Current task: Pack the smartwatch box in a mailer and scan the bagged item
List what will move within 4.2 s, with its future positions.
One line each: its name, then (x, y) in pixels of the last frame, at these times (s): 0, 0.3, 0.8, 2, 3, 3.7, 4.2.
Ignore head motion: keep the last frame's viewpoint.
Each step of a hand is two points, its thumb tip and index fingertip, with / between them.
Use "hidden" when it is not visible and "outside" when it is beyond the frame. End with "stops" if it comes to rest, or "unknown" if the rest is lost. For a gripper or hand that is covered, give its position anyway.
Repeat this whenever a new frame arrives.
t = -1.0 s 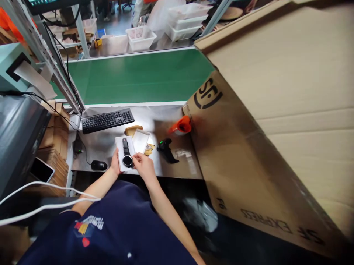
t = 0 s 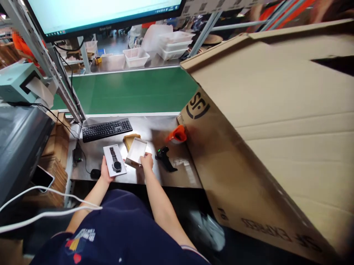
white SMART WATCH box lid: (136, 152) (132, 156) (124, 158) (132, 167) (164, 183) (173, 178) (171, 193)
yellow padded mailer: (130, 142) (130, 142) (130, 142) (130, 142) (135, 159) (147, 162) (144, 169)
left hand: (105, 154)/(116, 153) (110, 154)/(119, 154) (113, 154)/(125, 153) (130, 170)/(131, 162) (121, 155)/(121, 152) (138, 170)/(132, 144) (133, 177)/(139, 160)
right hand: (142, 156)/(144, 154) (135, 162)/(136, 155) (121, 169)/(120, 159) (136, 174)/(140, 160) (168, 187)/(167, 185) (184, 187)/(183, 177) (179, 191)/(175, 180)

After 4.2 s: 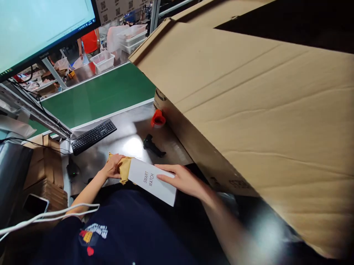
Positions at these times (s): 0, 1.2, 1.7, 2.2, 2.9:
white SMART WATCH box lid: (152, 181) (143, 170) (137, 172) (142, 173) (139, 171)
yellow padded mailer: (122, 167) (111, 158) (113, 159) (116, 156) (116, 153)
left hand: (125, 177)/(126, 158) (121, 164)/(122, 164) (120, 161)/(122, 162) (132, 170)/(134, 168) (118, 158)/(113, 153)
right hand: (157, 177)/(154, 167) (149, 169)/(151, 171) (140, 167)/(142, 168) (142, 167)/(143, 161) (140, 163)/(145, 155)

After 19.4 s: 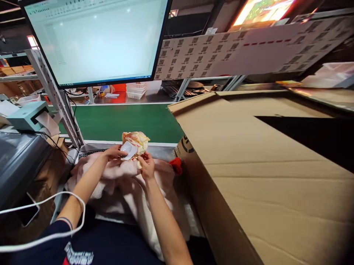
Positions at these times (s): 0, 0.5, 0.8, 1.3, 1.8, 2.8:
printed plastic bag with white label: (134, 146) (123, 129) (109, 136) (102, 166) (98, 184) (92, 186)
left hand: (127, 153)/(126, 147) (120, 143)/(114, 134) (108, 145)/(103, 142) (99, 168)/(97, 150) (96, 180)/(94, 166) (94, 181)/(89, 168)
right hand: (138, 155)/(141, 152) (130, 143)/(132, 137) (112, 149)/(117, 136) (107, 169)/(101, 153) (110, 191)/(112, 179) (170, 194)/(178, 189)

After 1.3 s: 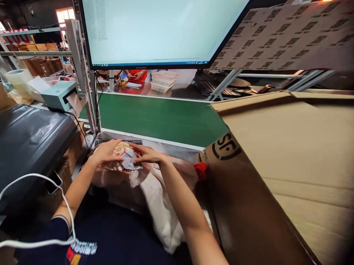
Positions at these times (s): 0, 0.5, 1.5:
printed plastic bag with white label: (125, 157) (118, 173) (111, 173)
left hand: (122, 158)/(122, 140) (117, 169)/(114, 155) (113, 169)/(108, 156)
right hand: (134, 161)/(127, 144) (131, 182)/(134, 171) (197, 199)/(207, 195)

